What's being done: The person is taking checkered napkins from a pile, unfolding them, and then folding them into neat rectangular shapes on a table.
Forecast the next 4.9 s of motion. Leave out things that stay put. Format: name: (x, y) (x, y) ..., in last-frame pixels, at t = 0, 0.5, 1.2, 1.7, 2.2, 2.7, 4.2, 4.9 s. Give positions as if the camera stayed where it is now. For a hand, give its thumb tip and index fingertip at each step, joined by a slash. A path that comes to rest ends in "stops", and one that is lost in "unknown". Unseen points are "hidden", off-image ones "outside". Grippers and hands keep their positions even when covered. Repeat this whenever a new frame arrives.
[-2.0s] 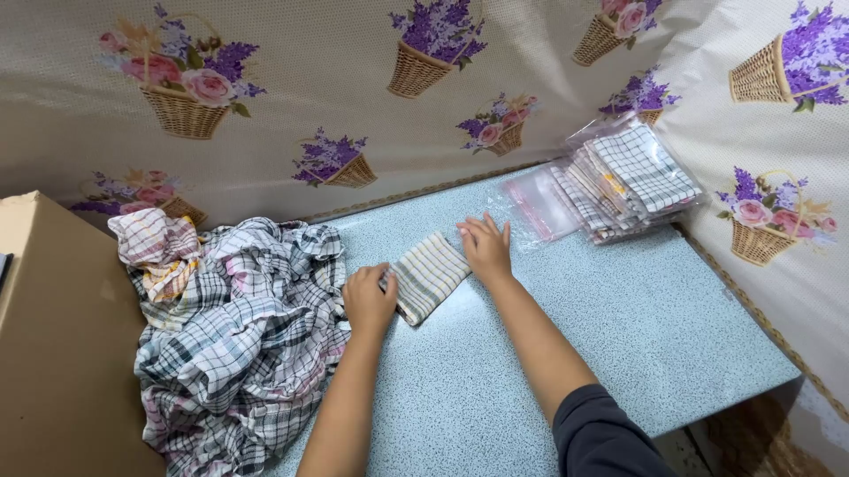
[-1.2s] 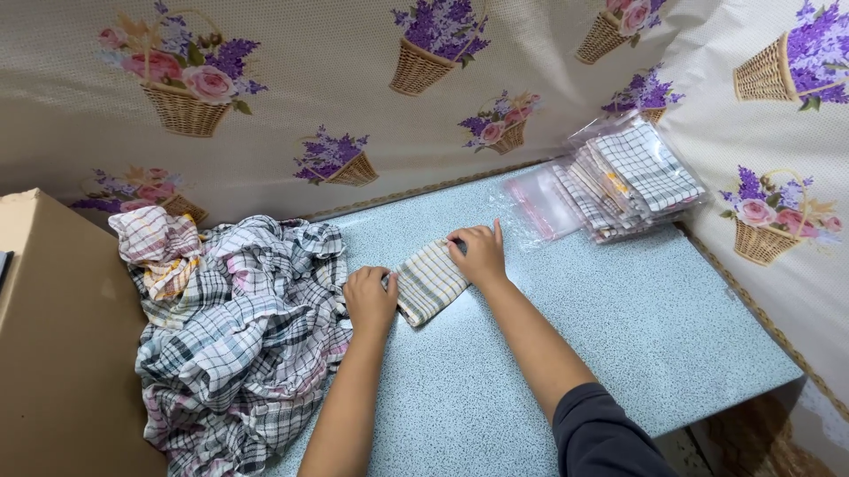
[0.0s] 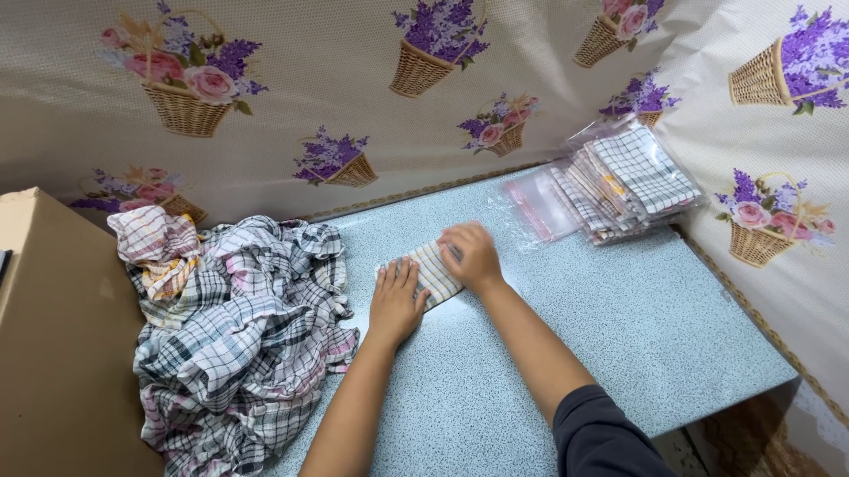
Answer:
left hand: (430, 289)/(415, 265) (424, 287)/(409, 264) (419, 282)/(402, 262) (419, 283)/(402, 263) (425, 288)/(411, 264) (423, 287)/(410, 264) (428, 294)/(422, 268) (415, 281)/(398, 262)
right hand: (442, 246)/(440, 244) (444, 233)/(437, 231) (435, 254)/(441, 247) (447, 245)/(453, 252) (414, 260)/(405, 254) (458, 241)/(459, 251) (453, 246)/(456, 248) (478, 234)/(480, 226)

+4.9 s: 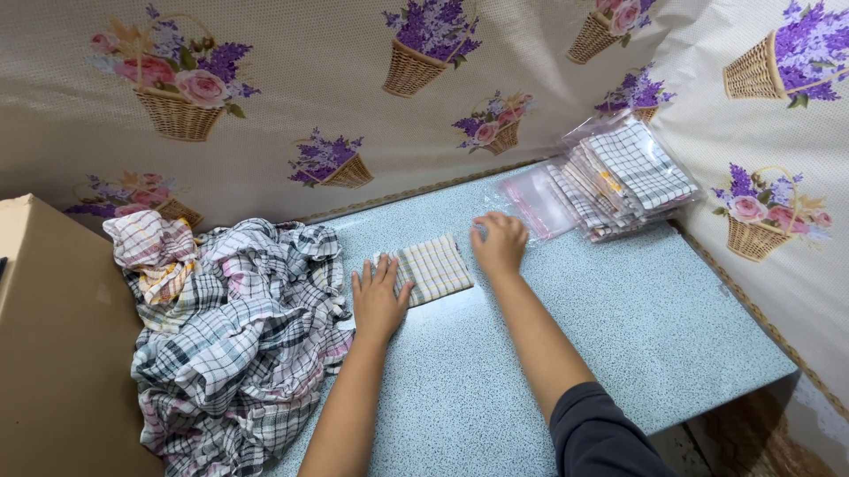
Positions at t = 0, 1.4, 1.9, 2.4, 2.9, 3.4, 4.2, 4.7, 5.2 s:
clear plastic bag: hidden (538, 202) (534, 204) (527, 208) (508, 214) (431, 272) (435, 290) (393, 281) (401, 293)
left hand: (413, 281)/(396, 261) (410, 283)/(394, 261) (409, 282)/(395, 261) (409, 281)/(395, 260) (408, 282)/(394, 261) (411, 279)/(384, 252) (398, 279)/(395, 277) (356, 274)/(352, 275) (384, 283)/(383, 275)
right hand: (476, 233)/(478, 225) (529, 222)/(521, 221) (516, 227)/(515, 219) (506, 228)/(509, 221) (481, 226)/(482, 224) (431, 272)/(428, 265) (470, 240)/(472, 232) (447, 263)/(466, 250) (464, 261)/(466, 250)

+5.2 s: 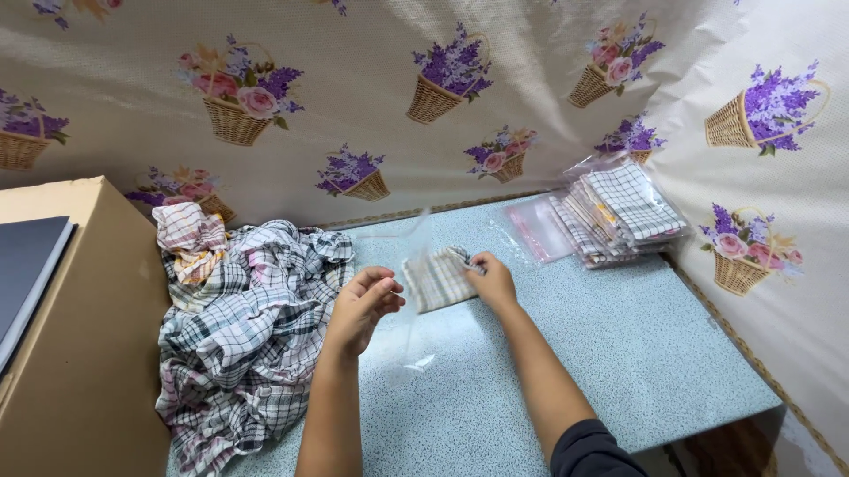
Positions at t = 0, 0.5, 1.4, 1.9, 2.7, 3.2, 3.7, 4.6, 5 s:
cream and dark checkered napkin: (439, 280) (455, 271) (520, 239) (457, 289) (496, 303) (491, 330) (485, 315) (462, 320) (439, 298)
clear plastic bag: (405, 291) (432, 351) (439, 318) (412, 293) (410, 284) (413, 282) (410, 282) (419, 284) (426, 286)
left hand: (390, 280)/(390, 274) (416, 314)/(413, 301) (438, 326)/(455, 308) (433, 321)/(421, 289) (450, 314)/(439, 294) (440, 304)/(437, 303) stops
right hand: (465, 275)/(468, 265) (471, 255)/(477, 256) (549, 233)/(543, 228) (472, 328)/(466, 324) (453, 305)/(463, 279) (457, 352)/(446, 326) (453, 316)/(444, 295) (435, 330)/(429, 314) (421, 314)/(414, 294)

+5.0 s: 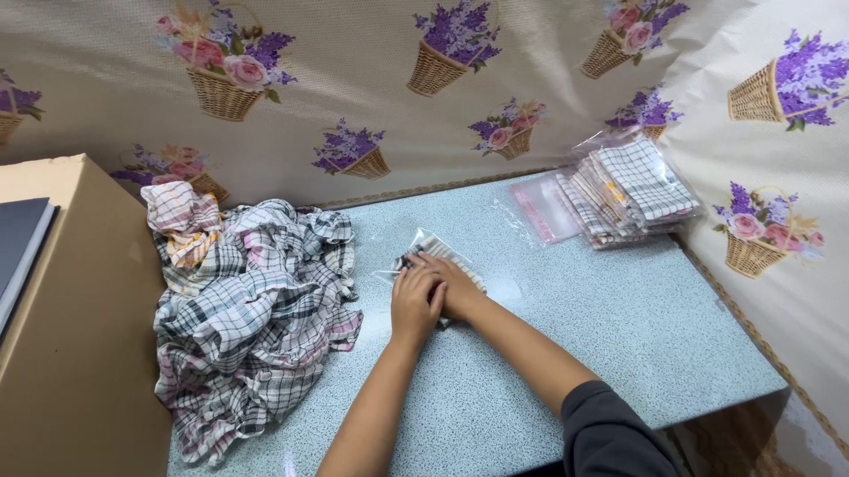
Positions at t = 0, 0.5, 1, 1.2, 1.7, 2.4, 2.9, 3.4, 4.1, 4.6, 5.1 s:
cream and dark checkered napkin: (440, 280) (445, 278) (431, 269) (428, 267) (439, 278) (457, 287) (456, 280) stops
clear plastic bag: (427, 269) (421, 262) (424, 264) (423, 265) (437, 276) (457, 285) stops
left hand: (446, 285)/(443, 284) (455, 289)/(453, 289) (436, 278)/(429, 261) (451, 288)/(433, 262) (411, 273)/(402, 255) (406, 276)/(408, 264) (399, 279)/(403, 262) (398, 278)/(402, 261) (405, 279)/(409, 259) stops
right hand: (423, 296)/(415, 275) (420, 288)/(407, 261) (404, 282)/(387, 255) (399, 274)/(380, 250) (413, 284)/(410, 265) (422, 294)/(420, 274) (422, 283)/(419, 261) (419, 295)/(413, 276) (424, 291)/(416, 276) (424, 292)/(420, 272) (419, 293)/(412, 272)

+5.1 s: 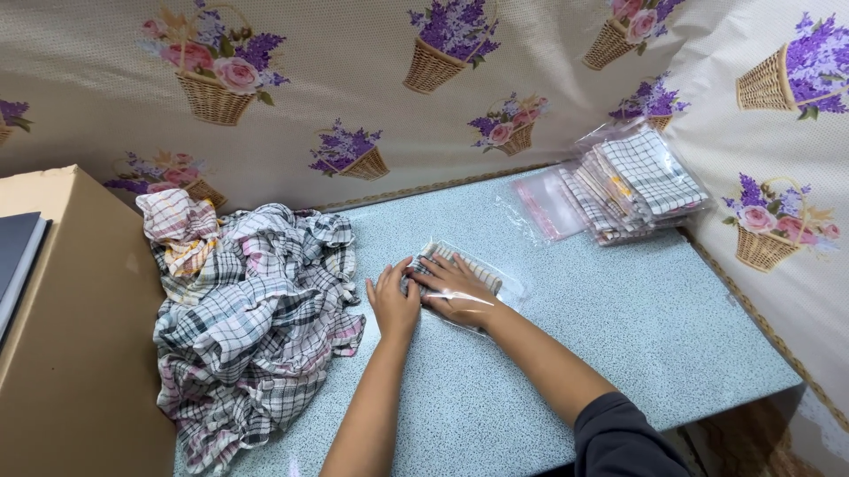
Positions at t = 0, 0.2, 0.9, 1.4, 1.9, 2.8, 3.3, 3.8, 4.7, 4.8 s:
cream and dark checkered napkin: (454, 284) (451, 283) (452, 280) (437, 276) (434, 276) (439, 289) (437, 275) (438, 269) (448, 257) (447, 257)
clear plastic bag: (462, 286) (460, 286) (463, 283) (445, 277) (442, 276) (444, 284) (437, 267) (435, 260) (444, 248) (444, 249)
left hand: (410, 285)/(412, 263) (411, 284)/(409, 262) (412, 282)/(411, 261) (420, 292)/(422, 265) (441, 288)/(419, 268) (426, 282)/(419, 277) (421, 271)/(419, 258) (409, 265)/(415, 257) (414, 269)/(408, 254) (418, 273)/(410, 259)
right hand: (421, 297)/(413, 275) (425, 285)/(424, 261) (431, 298)/(423, 278) (459, 279)/(460, 254) (463, 275)/(464, 249) (468, 248)/(489, 216) (469, 248)/(462, 239) (459, 261)/(454, 246) (478, 243)/(470, 235) (478, 248)/(471, 233)

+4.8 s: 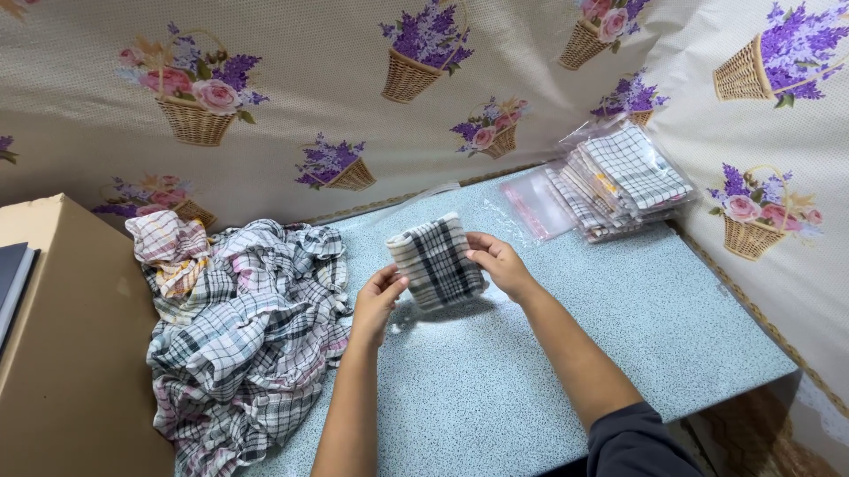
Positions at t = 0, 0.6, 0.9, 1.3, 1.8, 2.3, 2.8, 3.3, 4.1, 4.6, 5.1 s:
cream and dark checkered napkin: (436, 262) (409, 251) (412, 249) (422, 275) (434, 291) (434, 293) (440, 301) (433, 286) (447, 281) (441, 266) (430, 259)
clear plastic bag: (432, 254) (415, 259) (419, 260) (426, 281) (441, 302) (439, 302) (442, 301) (443, 288) (439, 280) (430, 265) (421, 260)
left hand: (407, 280)/(400, 266) (379, 284)/(381, 266) (422, 298)/(418, 286) (420, 298)/(410, 278) (432, 307)/(419, 281) (430, 310)/(418, 281) (445, 324)/(426, 282) (410, 289)/(408, 281) (412, 290)/(410, 281) (409, 289)/(396, 268) (417, 302)/(410, 281)
right hand: (465, 252)/(459, 237) (491, 255)/(468, 248) (470, 261)/(459, 259) (463, 265)/(454, 263) (433, 283)/(432, 278) (439, 286)/(432, 269) (442, 294)/(430, 274) (430, 293)/(426, 279) (467, 273)/(465, 262) (428, 326)/(426, 287) (440, 304)/(438, 278)

